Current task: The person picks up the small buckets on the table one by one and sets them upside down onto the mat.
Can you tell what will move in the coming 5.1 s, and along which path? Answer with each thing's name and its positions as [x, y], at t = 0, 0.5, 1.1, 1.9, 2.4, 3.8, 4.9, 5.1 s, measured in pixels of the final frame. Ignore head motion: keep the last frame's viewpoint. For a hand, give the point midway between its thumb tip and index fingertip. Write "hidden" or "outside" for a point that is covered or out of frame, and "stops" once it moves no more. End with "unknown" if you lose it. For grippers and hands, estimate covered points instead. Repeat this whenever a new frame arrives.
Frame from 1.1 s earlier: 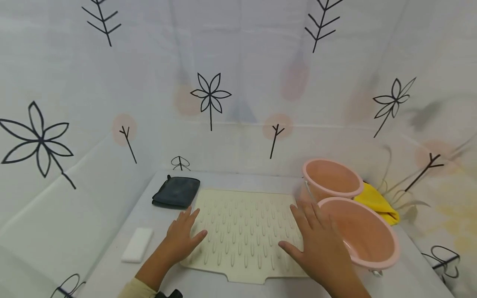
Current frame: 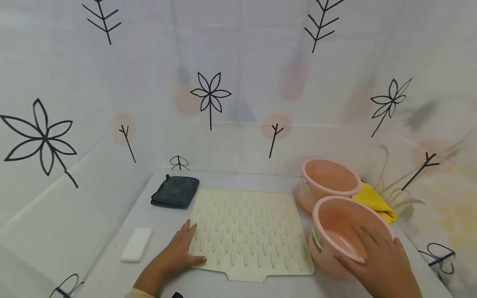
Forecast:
small pink bucket: [351, 237] [351, 236] [352, 238] [347, 241] [329, 236] [284, 219] [268, 214] [268, 214]
right hand: [349, 241] [355, 262] [363, 266] [366, 266] [354, 254] [324, 233] [303, 229] [303, 230]

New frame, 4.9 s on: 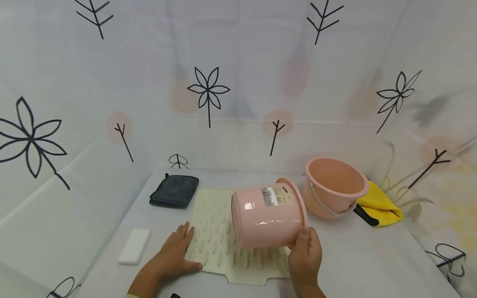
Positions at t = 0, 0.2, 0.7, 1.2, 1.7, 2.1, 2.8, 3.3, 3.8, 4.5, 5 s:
small pink bucket: [269, 215] [268, 215] [268, 216] [267, 216] [265, 217] [262, 215] [244, 211] [221, 203] [195, 193] [163, 184] [172, 195]
left hand: [205, 249] [204, 243] [225, 208] [246, 207] [246, 208] [243, 207] [227, 203] [203, 194] [177, 186] [145, 174] [160, 179]
right hand: [306, 231] [306, 232] [305, 233] [304, 233] [300, 233] [299, 234] [309, 238] [306, 255] [306, 260] stops

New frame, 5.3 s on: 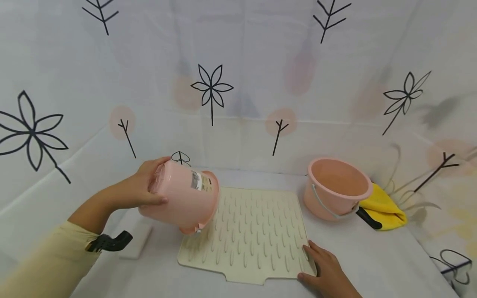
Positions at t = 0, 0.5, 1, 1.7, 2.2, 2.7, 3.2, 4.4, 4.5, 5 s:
small pink bucket: [182, 196] [196, 203] [210, 206] [218, 209] stops
left hand: [175, 179] [193, 186] [212, 191] [236, 196] [238, 191] [239, 190] [241, 190] [213, 195] [211, 199] [200, 215]

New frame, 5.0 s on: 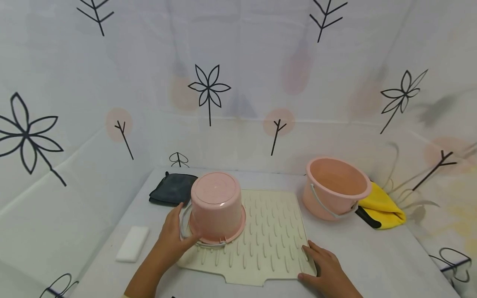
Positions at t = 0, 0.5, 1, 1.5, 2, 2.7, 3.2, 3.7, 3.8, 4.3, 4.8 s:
left hand: [198, 216] [198, 240] [198, 248] stops

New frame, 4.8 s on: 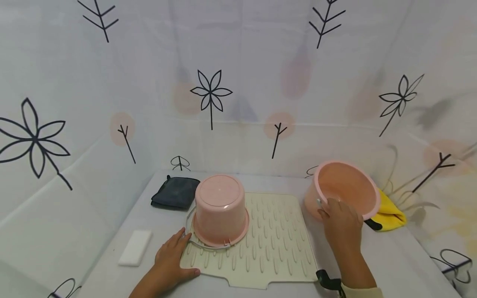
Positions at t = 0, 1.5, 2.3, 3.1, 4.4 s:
small pink bucket: [342, 194] [329, 201] [319, 209] [314, 219] [300, 230]
left hand: [202, 254] [202, 254] [202, 254] [199, 244] [280, 245]
right hand: [331, 211] [339, 221] [348, 224] [344, 224] [334, 229]

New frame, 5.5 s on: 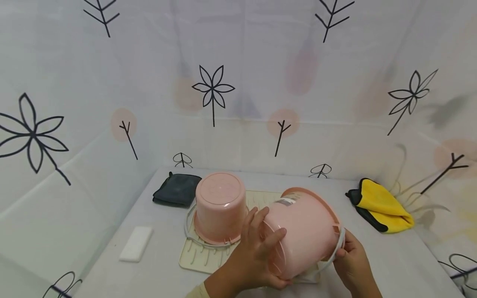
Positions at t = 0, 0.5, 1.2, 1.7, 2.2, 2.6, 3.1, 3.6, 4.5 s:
small pink bucket: [300, 233] [295, 230] [286, 211] [285, 195] [284, 203] [287, 216] [285, 215] stops
left hand: [294, 260] [292, 260] [288, 231] [290, 196] [293, 187] [300, 189] [304, 193] [305, 194] [311, 195]
right hand: [338, 230] [342, 227] [318, 268] stops

